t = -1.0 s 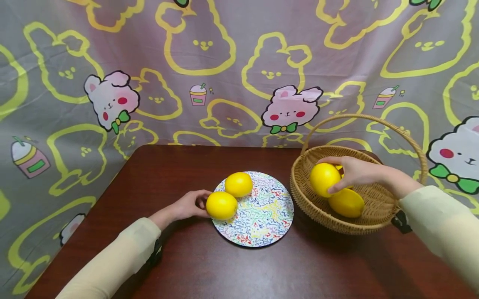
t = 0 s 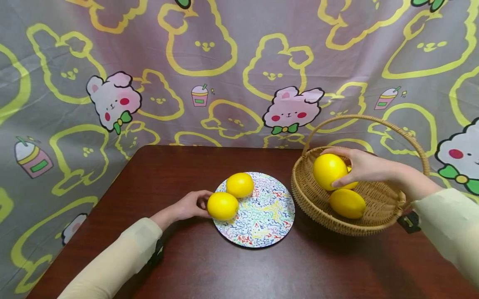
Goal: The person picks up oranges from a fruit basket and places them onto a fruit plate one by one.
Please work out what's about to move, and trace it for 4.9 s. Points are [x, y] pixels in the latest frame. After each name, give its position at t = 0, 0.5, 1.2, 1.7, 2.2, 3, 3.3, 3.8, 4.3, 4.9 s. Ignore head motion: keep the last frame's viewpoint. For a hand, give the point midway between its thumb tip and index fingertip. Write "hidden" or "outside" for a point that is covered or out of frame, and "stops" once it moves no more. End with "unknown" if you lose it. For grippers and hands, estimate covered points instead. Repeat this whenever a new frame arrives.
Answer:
yellow citrus fruit: [330, 172] [327, 173] [311, 179] [294, 188] [275, 200] [259, 210] [254, 208] stops
right hand: [327, 170] [323, 170] [307, 177] [290, 188] [271, 201] [255, 211] [251, 208] [250, 207] stops

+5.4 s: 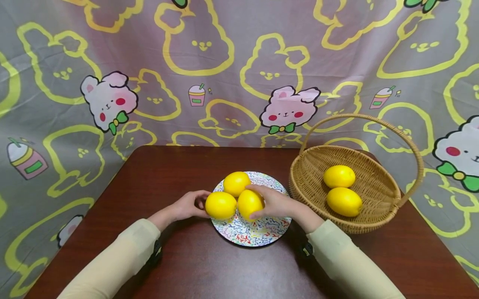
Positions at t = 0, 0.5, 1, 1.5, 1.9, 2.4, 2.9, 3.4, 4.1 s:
yellow citrus fruit: [250, 205] [252, 204] [253, 201] [261, 198] stops
right hand: [247, 203] [247, 202] [246, 199] [247, 196] [256, 189] [283, 177] [307, 166] [321, 156] [326, 160]

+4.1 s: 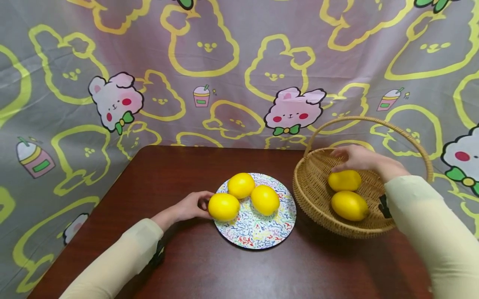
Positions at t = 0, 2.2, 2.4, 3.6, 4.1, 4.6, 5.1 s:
yellow citrus fruit: [344, 180] [342, 178] [341, 176] [336, 168] [333, 167] [328, 168] [320, 172]
right hand: [331, 163] [334, 176] [334, 174] [328, 167] [326, 166] [322, 167] [314, 171]

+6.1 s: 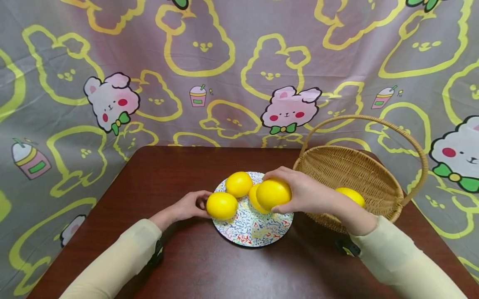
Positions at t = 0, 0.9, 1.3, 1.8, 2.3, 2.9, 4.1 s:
yellow citrus fruit: [274, 195] [254, 215] [256, 214] [254, 211] [251, 208] stops
right hand: [268, 196] [249, 215] [250, 214] [250, 210] [247, 208] stops

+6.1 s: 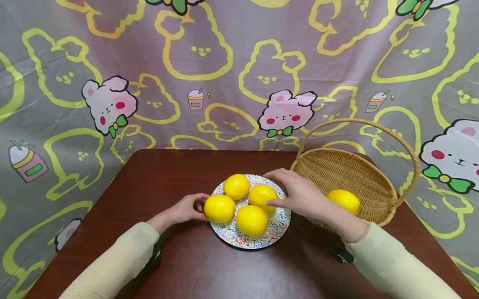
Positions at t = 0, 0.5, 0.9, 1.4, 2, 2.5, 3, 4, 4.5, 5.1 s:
yellow citrus fruit: [343, 203] [343, 203] [343, 203] [343, 203] [343, 203] [344, 204] [346, 205] [340, 201] [328, 187] [323, 180]
right hand: [265, 192] [292, 181] [307, 174] [317, 170] [324, 181] [330, 195] [337, 203] [332, 200] [318, 187] [315, 179]

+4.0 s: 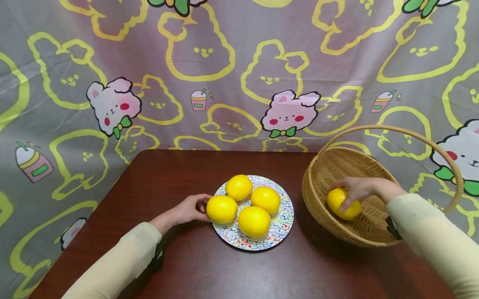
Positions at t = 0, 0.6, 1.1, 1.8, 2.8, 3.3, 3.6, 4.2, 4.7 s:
yellow citrus fruit: [344, 203] [331, 189] [327, 182] [322, 174] [294, 194] [282, 221] [279, 231] [281, 227] [280, 221]
right hand: [335, 202] [322, 188] [318, 181] [315, 174] [288, 193] [275, 220] [272, 231] [276, 225] [275, 220]

